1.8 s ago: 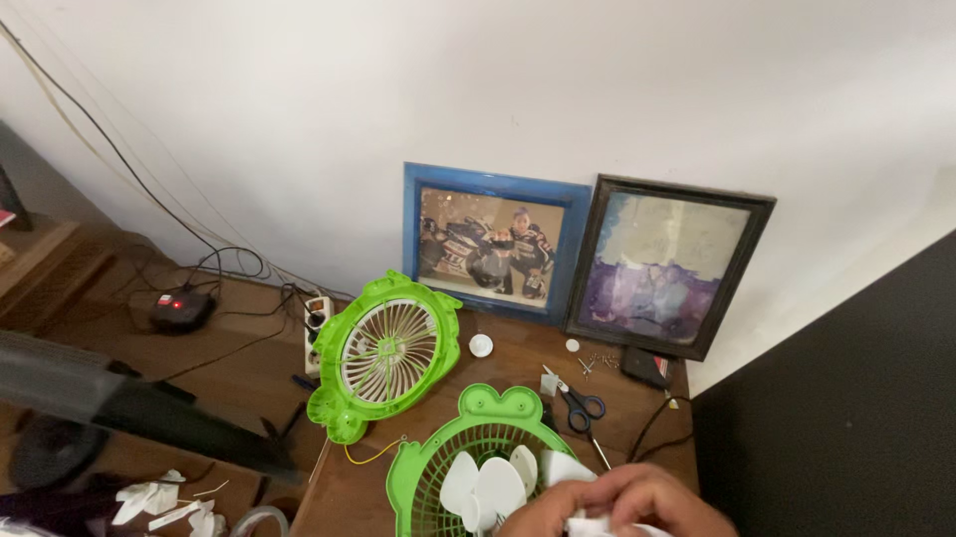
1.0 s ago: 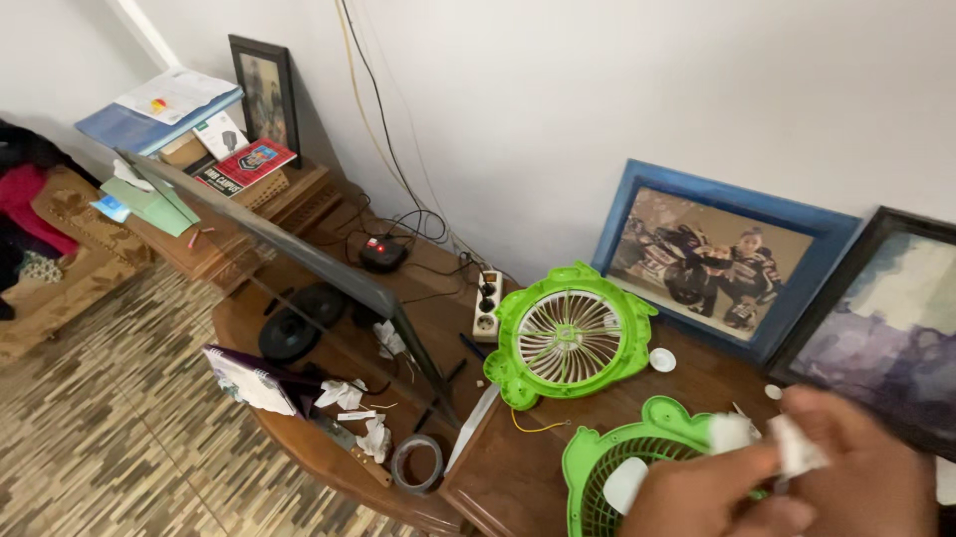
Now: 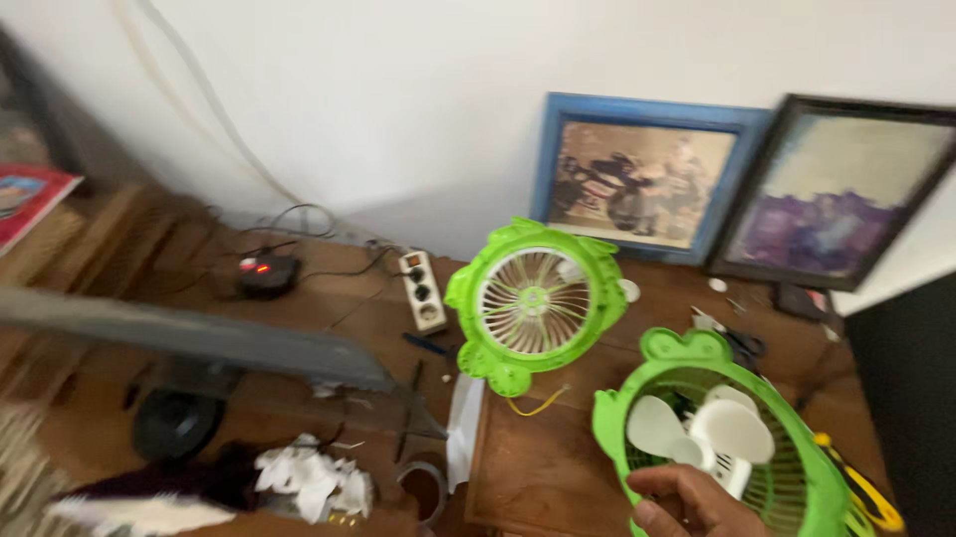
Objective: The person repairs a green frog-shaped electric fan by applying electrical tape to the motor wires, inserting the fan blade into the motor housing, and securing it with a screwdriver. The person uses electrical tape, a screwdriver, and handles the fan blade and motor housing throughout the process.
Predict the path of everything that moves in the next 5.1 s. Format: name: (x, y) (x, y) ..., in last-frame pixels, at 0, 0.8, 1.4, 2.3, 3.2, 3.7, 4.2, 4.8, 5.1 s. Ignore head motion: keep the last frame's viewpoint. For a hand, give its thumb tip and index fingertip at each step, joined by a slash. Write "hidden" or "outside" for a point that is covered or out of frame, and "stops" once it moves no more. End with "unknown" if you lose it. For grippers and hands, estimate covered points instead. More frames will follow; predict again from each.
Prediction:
roll of black tape: (421, 489) (586, 432) (745, 364) (770, 365) (746, 353) (750, 349) (742, 354) (739, 354) (747, 350)
left hand: (360, 482)/(351, 473) (591, 483)/(592, 463) (771, 422)/(763, 397) (739, 415)/(739, 409) (854, 431)/(840, 356) (907, 417)/(895, 349) (879, 436)/(880, 348) (906, 448)/(908, 358) (885, 435)/(896, 353)
right hand: (636, 497)/(642, 478) (698, 476)/(681, 419) outside outside/(920, 264) outside outside outside (912, 387)/(934, 383) (955, 382)/outside

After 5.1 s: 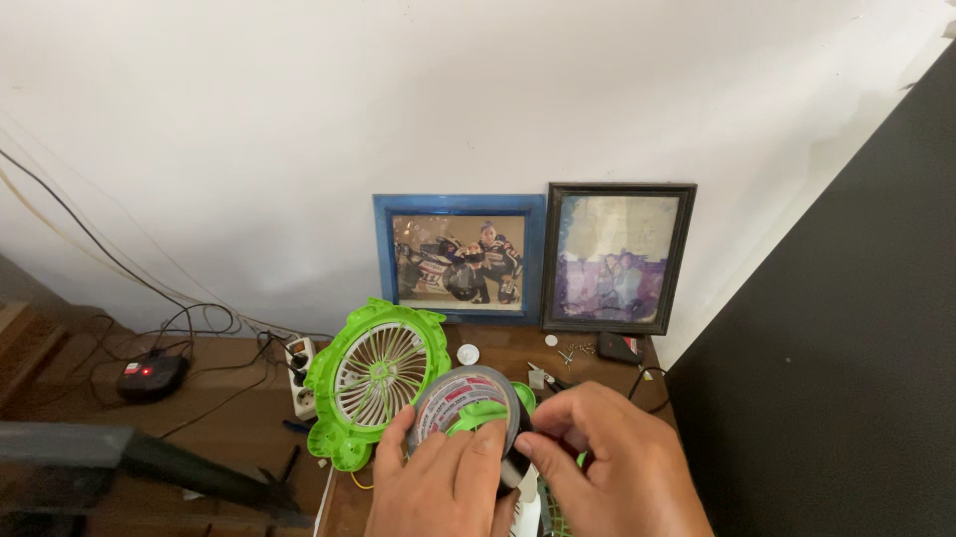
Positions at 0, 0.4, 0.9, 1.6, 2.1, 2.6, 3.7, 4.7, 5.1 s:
roll of black tape: (471, 424) (474, 416) (486, 435) (477, 447) (457, 427) (485, 454) (406, 453) hidden hidden
torn strip of tape: hidden hidden hidden hidden hidden hidden (640, 375) (600, 492) (618, 506)
left hand: (508, 491)/(497, 423) (500, 458)/(501, 415) (511, 523)/(499, 425) (497, 507)/(501, 385) (502, 517)/(508, 399) (526, 518)/(516, 399) (453, 466)/(389, 411) unknown
right hand: (531, 444)/(543, 424) (536, 436)/(551, 430) (554, 430)/(545, 426) (530, 468)/(539, 467) (522, 451)/(530, 447) (525, 446)/(536, 450) (667, 361)/(664, 359) (628, 480)/(616, 489) (649, 496)/(624, 493)

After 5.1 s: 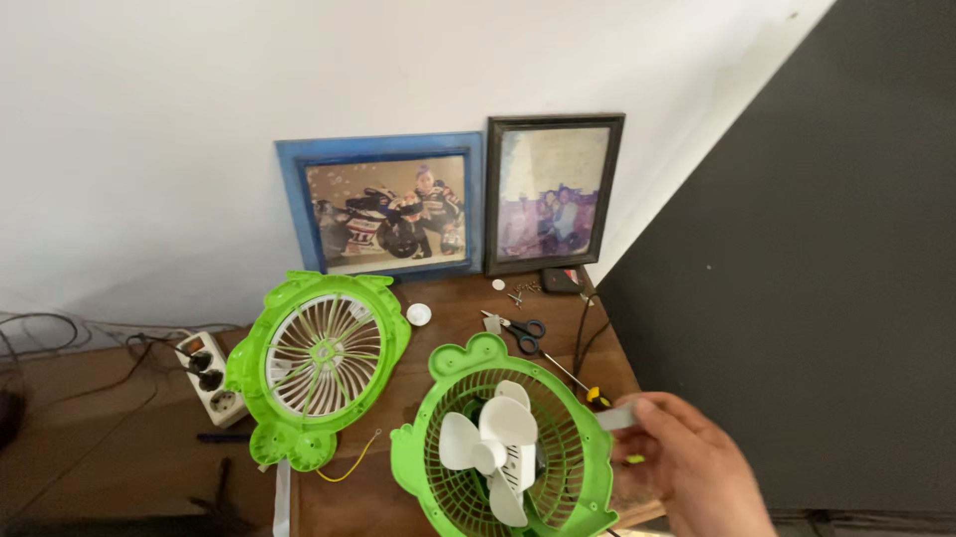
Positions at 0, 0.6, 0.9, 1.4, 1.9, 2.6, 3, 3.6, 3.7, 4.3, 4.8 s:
torn strip of tape: (615, 418) (539, 384) (517, 374) (524, 380) (534, 387) (595, 379) (562, 389) (536, 400) (530, 407) (519, 420) (533, 401)
fan motor with white blades: (496, 449) (495, 434) (483, 437) (483, 435) (489, 438) (473, 446) (484, 471) (490, 470) (490, 473) (496, 472) (508, 466)
left hand: (313, 510)/(245, 482) (537, 445)/(485, 407) (536, 446)/(477, 426) (538, 461)/(456, 429) (543, 450)/(458, 415) (480, 437)/(458, 406) (487, 459)/(486, 434) (493, 475)/(488, 451) (487, 482)/(484, 466) (465, 428)/(468, 420) (504, 432)/(492, 434)
right hand: (644, 402)/(617, 405) (571, 374)/(545, 386) (545, 369)/(511, 393) (550, 375)/(514, 399) (566, 380)/(528, 387) (621, 375)/(577, 393) (587, 390)/(540, 415) (563, 401)/(535, 399) (555, 403)/(529, 399) (547, 413)/(520, 410) (561, 398)/(525, 403)

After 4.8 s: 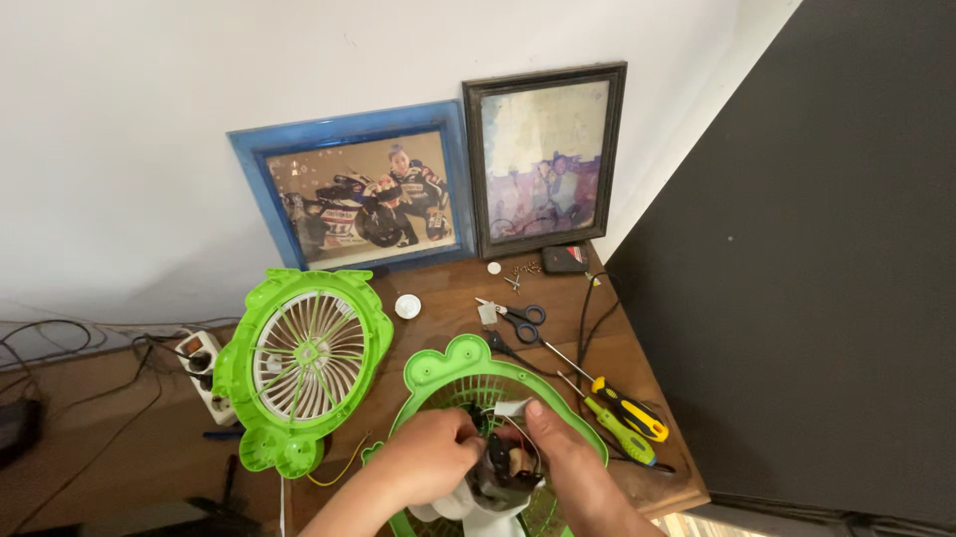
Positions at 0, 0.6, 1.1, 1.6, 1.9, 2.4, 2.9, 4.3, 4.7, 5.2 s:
torn strip of tape: (511, 409) (494, 409) (501, 402) (491, 417) (498, 415) (514, 434) (477, 410) (498, 407) (475, 437) (485, 444)
fan motor with white blades: (496, 471) (483, 467) (487, 477) (496, 489) (497, 486) (494, 502) stops
green frog-shaped rear fan housing: (490, 447) (486, 453) (485, 455) (483, 463) (486, 463) (484, 464) (481, 465) (480, 472) stops
left hand: (478, 444)/(469, 444) (463, 420)/(464, 408) (467, 438)/(461, 446) (482, 458)/(474, 455) (469, 449)/(463, 452) (446, 449)/(451, 432) (461, 452)/(459, 422) (477, 454)/(463, 442) (474, 451)/(469, 437) (471, 443)/(459, 430)
right hand: (539, 405)/(505, 409) (521, 403)/(491, 409) (525, 399)/(500, 410) (515, 407)/(493, 402) (522, 408)/(497, 400) (531, 423)/(516, 414) (500, 402)/(487, 417) (509, 398)/(501, 391) (489, 448)/(481, 431) (480, 431)/(468, 419)

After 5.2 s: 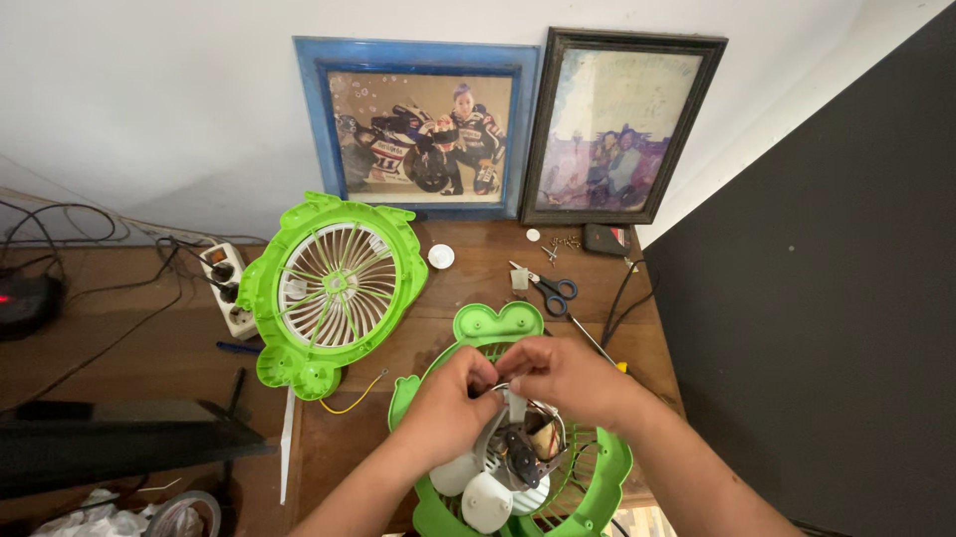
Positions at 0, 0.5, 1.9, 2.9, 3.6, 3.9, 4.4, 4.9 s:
torn strip of tape: (515, 403) (518, 403) (515, 366) (506, 377) (506, 380) (505, 377) (498, 388) (493, 393)
left hand: (500, 399)/(490, 384) (507, 414)/(494, 381) (503, 407)/(494, 401) (501, 399)/(496, 390) (500, 395)/(488, 387) (501, 394)/(490, 388) (497, 388)/(485, 381) (489, 382)/(489, 374)
right hand: (513, 389)/(501, 376) (515, 389)/(500, 376) (517, 349)/(517, 342) (505, 367)/(504, 370) (500, 370)/(497, 376) (501, 370)/(498, 370) (505, 385)/(509, 383) (501, 396)/(506, 387)

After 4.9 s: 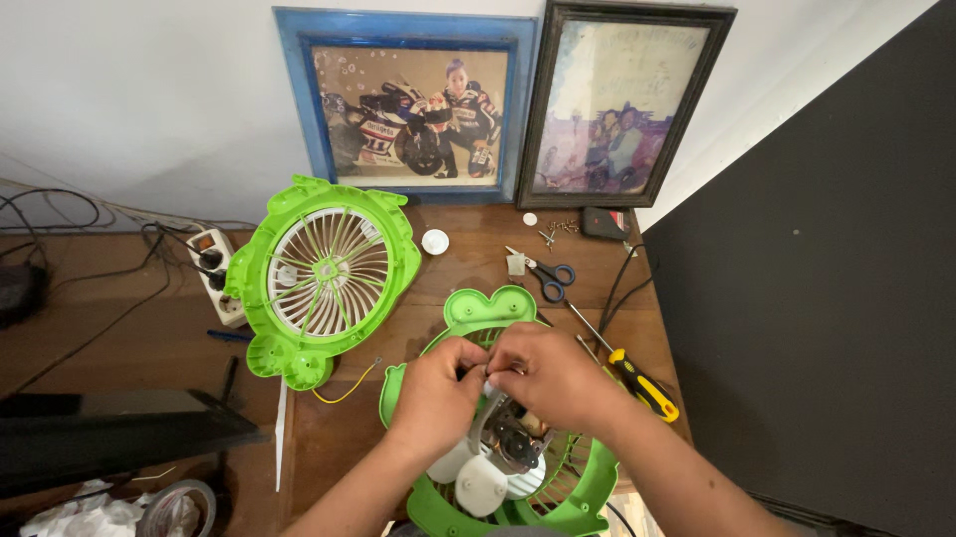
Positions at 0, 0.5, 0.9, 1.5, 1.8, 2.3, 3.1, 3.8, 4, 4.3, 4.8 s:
right hand: (496, 383)/(502, 374) (496, 396)/(496, 387) (508, 398)/(498, 393) (490, 386)/(495, 349) (489, 380)/(495, 361) (497, 386)/(497, 364) (501, 380)/(497, 345) (508, 349)/(509, 357) (502, 355)/(503, 358) (505, 359)/(499, 341) (507, 359)/(505, 335)

